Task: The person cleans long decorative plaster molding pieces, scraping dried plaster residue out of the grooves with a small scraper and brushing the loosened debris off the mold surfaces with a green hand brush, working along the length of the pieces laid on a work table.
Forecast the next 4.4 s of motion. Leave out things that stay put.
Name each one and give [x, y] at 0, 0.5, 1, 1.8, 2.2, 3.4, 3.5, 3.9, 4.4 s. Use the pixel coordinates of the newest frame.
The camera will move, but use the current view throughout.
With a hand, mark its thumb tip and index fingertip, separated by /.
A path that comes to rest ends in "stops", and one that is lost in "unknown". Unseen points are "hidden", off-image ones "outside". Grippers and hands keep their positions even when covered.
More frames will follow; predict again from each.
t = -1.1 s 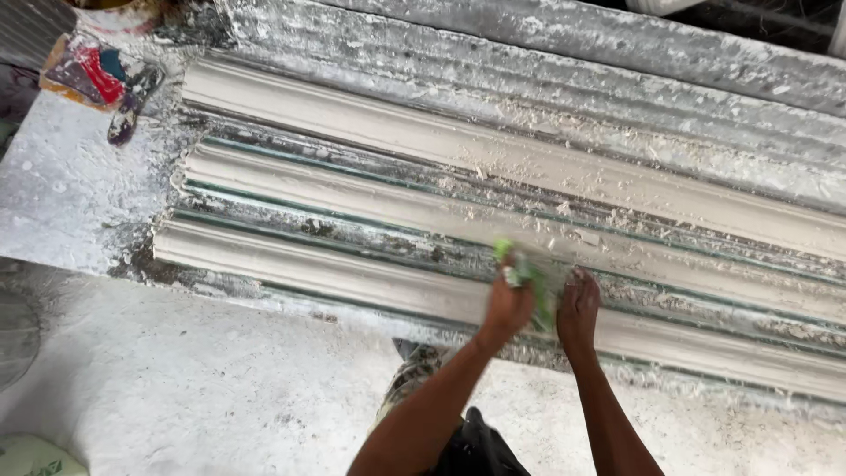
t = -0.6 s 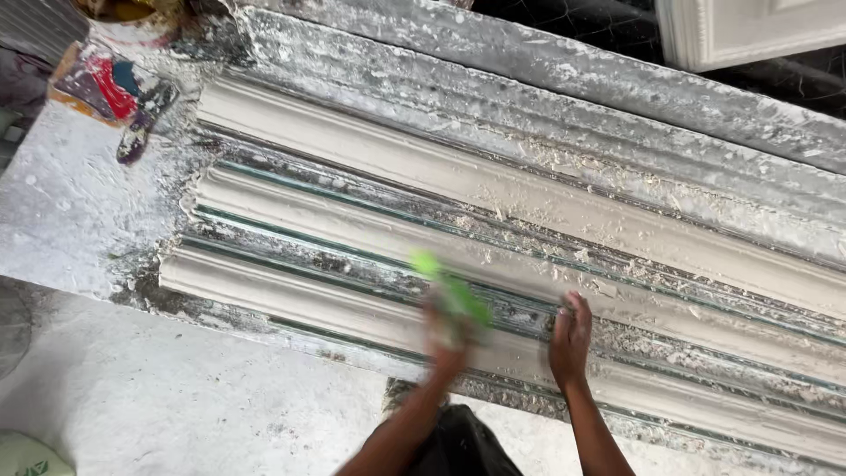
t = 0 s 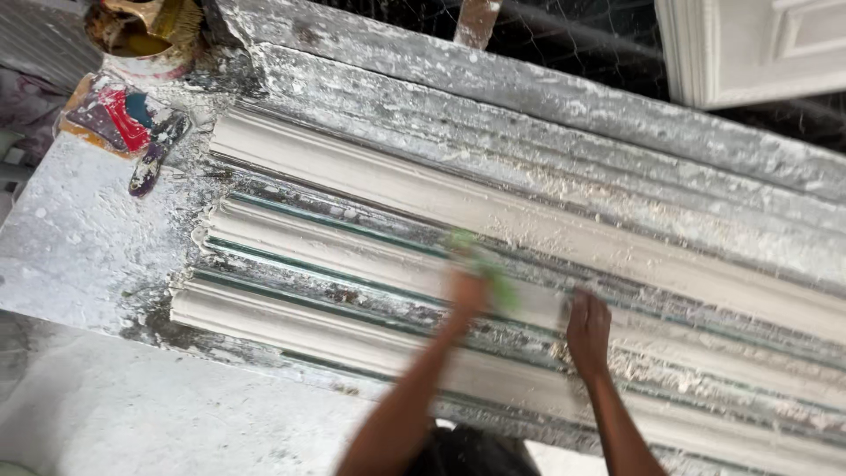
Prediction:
green hand brush: [481, 271] [338, 205] [434, 211] [457, 188] [479, 162] [712, 254] [683, 231] [706, 295] [594, 272]
small flat scraper: [568, 308] [600, 284] [643, 317] [641, 312] [638, 313] [756, 309] [754, 305] hidden hidden
left hand: [477, 251]/[461, 223] [365, 202]/[335, 185] [429, 230]/[413, 205] [462, 162]/[446, 140] [475, 169]/[462, 138] [704, 250]/[695, 216] [676, 233]/[677, 199] [680, 280]/[673, 251] [591, 272]/[590, 246]
right hand: [581, 300]/[577, 290] [605, 284]/[616, 267] [651, 307]/[667, 294] [643, 305]/[659, 289] [639, 307]/[654, 291] [749, 317]/[753, 295] [749, 318]/[752, 296] [746, 318]/[745, 296] [733, 314]/[735, 295]

